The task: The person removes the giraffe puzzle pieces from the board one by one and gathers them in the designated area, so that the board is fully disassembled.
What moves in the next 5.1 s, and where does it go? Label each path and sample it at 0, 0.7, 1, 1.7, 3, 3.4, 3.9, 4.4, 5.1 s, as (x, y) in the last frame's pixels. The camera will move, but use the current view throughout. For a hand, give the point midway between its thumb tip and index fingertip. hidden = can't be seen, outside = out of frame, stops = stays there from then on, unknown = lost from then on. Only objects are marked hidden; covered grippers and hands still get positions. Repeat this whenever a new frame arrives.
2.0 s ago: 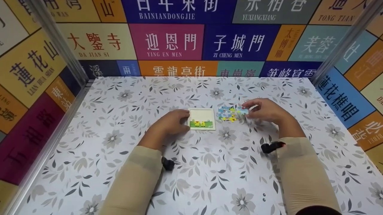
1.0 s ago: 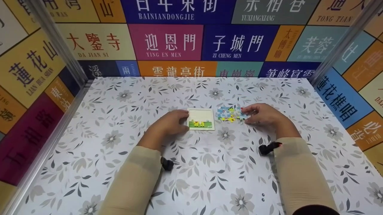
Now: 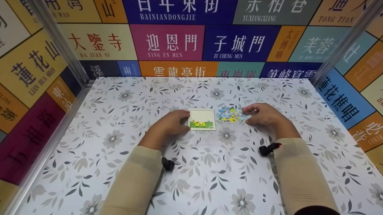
green corner puzzle piece with a yellow patch: (194, 124) (194, 124) (194, 124) (194, 124) (194, 124) (195, 124) (201, 118) (220, 119) (223, 125)
right hand: (247, 114) (226, 107) (208, 108) (200, 117) (200, 122) (199, 122) (206, 116) (224, 117) (227, 123)

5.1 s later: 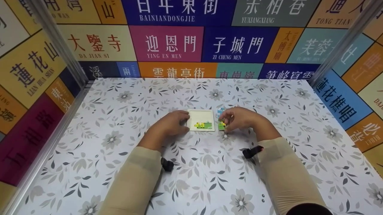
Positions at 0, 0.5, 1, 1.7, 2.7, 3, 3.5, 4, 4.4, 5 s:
yellow and green giraffe puzzle piece: (200, 125) (200, 125) (200, 125) (200, 125) (200, 125) (200, 125) (201, 125) (209, 118) (225, 119) (233, 123)
right hand: (226, 124) (227, 124) (218, 121) (204, 124) (205, 125) (205, 125) (206, 123) (214, 117) (229, 118) (236, 121)

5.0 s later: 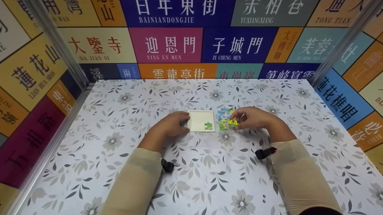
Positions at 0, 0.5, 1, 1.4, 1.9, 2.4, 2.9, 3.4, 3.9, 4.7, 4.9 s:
green corner puzzle piece: (209, 126) (209, 126) (209, 126) (209, 126) (209, 126) (209, 126) (208, 125) (208, 125) (216, 122) (243, 124) (245, 124)
right hand: (237, 122) (238, 125) (237, 124) (227, 121) (214, 119) (213, 124) (213, 124) (213, 123) (221, 119) (248, 121) (249, 122)

